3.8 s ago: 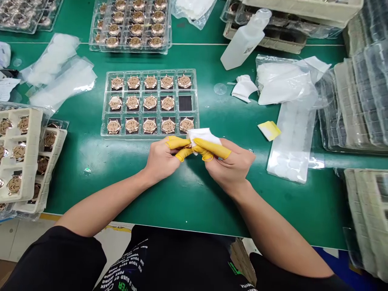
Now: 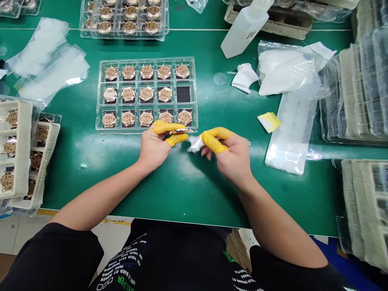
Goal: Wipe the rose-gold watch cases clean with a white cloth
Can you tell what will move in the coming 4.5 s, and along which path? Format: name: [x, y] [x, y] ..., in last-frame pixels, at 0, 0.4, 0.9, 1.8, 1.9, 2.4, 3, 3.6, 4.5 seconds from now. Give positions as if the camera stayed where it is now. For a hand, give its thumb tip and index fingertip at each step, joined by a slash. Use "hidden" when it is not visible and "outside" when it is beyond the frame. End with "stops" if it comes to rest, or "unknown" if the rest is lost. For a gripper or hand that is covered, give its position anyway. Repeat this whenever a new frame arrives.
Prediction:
white cloth: [196, 144] [199, 131] [204, 129] [212, 126] [231, 116] [244, 100] [243, 115] [223, 134] [203, 129]
rose-gold watch case: [181, 132] [186, 143] [186, 135] [190, 138] [187, 137] [184, 91] [186, 96] stops
rose-gold watch case: [165, 95] [165, 95] [165, 95] [165, 95] [165, 95] [164, 94] [162, 93] [193, 136] [192, 134]
left hand: [190, 139]/[185, 130] [192, 148]/[195, 143] [193, 144]/[189, 132] [197, 145]/[189, 138] [195, 143]/[185, 132] [177, 89]/[179, 85] [161, 98]/[158, 91] [206, 145]/[195, 139] [198, 144]/[194, 134]
right hand: [201, 137]/[203, 144] [208, 143]/[194, 140] unknown

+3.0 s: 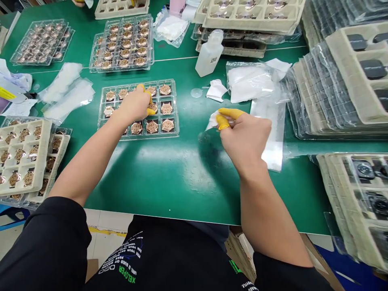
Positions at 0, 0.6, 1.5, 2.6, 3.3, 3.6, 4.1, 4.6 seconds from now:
white cloth: [213, 121] [192, 136] [179, 134] [182, 145] [179, 153] [182, 127] [181, 135] [180, 139]
rose-gold watch case: [152, 108] [171, 139] [171, 138] [165, 137] [169, 143] [166, 136] [168, 139] [166, 139]
left hand: [151, 112]/[148, 107] [178, 146]/[175, 142] [175, 145]/[175, 139] [170, 142]/[168, 135] [168, 148]/[174, 145] [170, 140]/[169, 133] [172, 144]/[173, 137] [172, 143]/[171, 137]
right hand: [219, 118]/[218, 115] [200, 134]/[195, 128] [182, 139]/[178, 138] [180, 138]/[181, 148] [174, 142]/[176, 154] [189, 140]/[179, 137] [189, 142]/[177, 138] [185, 144]/[176, 143]

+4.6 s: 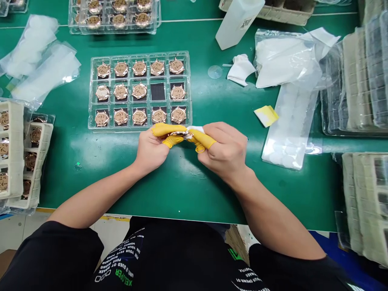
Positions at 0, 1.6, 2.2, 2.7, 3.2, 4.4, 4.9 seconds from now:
white cloth: [195, 132] [221, 118] [195, 134] [196, 134] [191, 138] [196, 134] [194, 141]
rose-gold watch case: [181, 134] [156, 92] stops
rose-gold watch case: [139, 91] [137, 94] [188, 132] [188, 136] [183, 139] stops
left hand: [186, 138]/[185, 131] [135, 99]/[131, 90] [197, 141]/[194, 129] [187, 141]/[195, 134] [186, 142]/[192, 139] [195, 143]/[194, 134] [180, 135]/[192, 130]
right hand: [201, 138]/[189, 136] [233, 107]/[229, 99] [200, 135]/[194, 126] [204, 136]/[192, 133] [198, 139]/[186, 135] [202, 135]/[191, 132] [195, 135]/[200, 145]

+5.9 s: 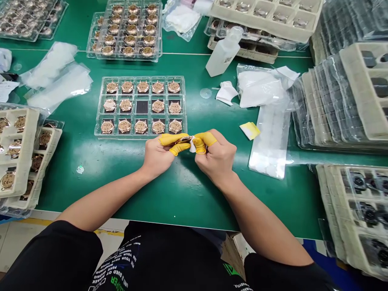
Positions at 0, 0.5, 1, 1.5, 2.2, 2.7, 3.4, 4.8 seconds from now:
white cloth: [193, 145] [190, 138] [203, 123] [222, 124] [200, 143] [184, 146] [185, 135] [184, 151]
rose-gold watch case: [184, 141] [183, 133] [153, 107] [142, 106] stops
rose-gold watch case: [125, 105] [125, 105] [125, 105] [146, 118] [179, 138] [177, 147] [179, 142] [180, 139]
left hand: [188, 145]/[188, 137] [189, 139]/[184, 132] [157, 110]/[153, 100] unknown
right hand: [199, 141]/[193, 143] [190, 140]/[189, 138] [203, 127]/[201, 124] [228, 126]/[224, 118] [209, 135]/[204, 129] [191, 146]/[180, 140] [195, 145]/[184, 140] [191, 139]/[189, 145]

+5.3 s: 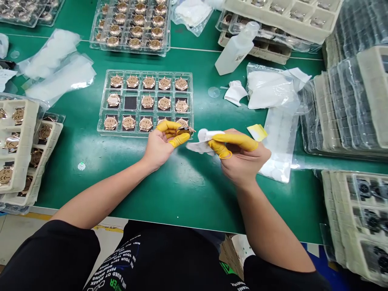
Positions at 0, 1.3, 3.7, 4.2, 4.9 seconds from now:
white cloth: [204, 141] [197, 140] [217, 142] [204, 139] [197, 142]
rose-gold watch case: [186, 130] [187, 143] [130, 103] stops
rose-gold watch case: [113, 100] [113, 100] [111, 100] [194, 141] [190, 142]
left hand: [193, 139]/[182, 130] [191, 148]/[192, 141] [121, 104]/[106, 95] [199, 148]/[192, 140] [189, 148]/[192, 141]
right hand: [206, 144]/[208, 137] [204, 143]/[194, 138] [221, 140]/[218, 127] [206, 144]/[204, 135] [206, 143]/[195, 137]

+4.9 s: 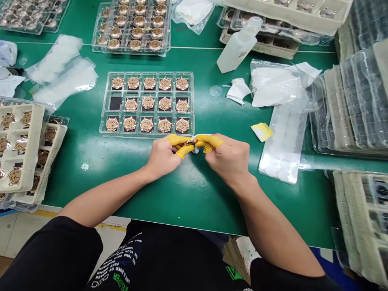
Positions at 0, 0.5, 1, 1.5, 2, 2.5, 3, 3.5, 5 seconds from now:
white cloth: [198, 142] [196, 133] [191, 137] [191, 134] [195, 148] [194, 139] [207, 132] [195, 141] [218, 122]
rose-gold watch case: [190, 142] [187, 142] [183, 146] [183, 145] [186, 134] [185, 136] [188, 133] [186, 138] [112, 105]
left hand: [190, 148]/[193, 142] [195, 149]/[193, 142] [192, 151]/[192, 145] [194, 150]/[188, 145] [192, 143]/[182, 136] [191, 145]/[184, 137] [190, 143]/[184, 136] [191, 145]/[186, 138] [113, 108]/[103, 97]
right hand: [208, 143]/[196, 137] [201, 145]/[189, 138] [204, 147]/[190, 145] [203, 147]/[190, 139] [200, 143]/[193, 142] [198, 142]/[192, 137] [212, 138]/[201, 133] [202, 142]/[192, 137] [233, 120]/[233, 109]

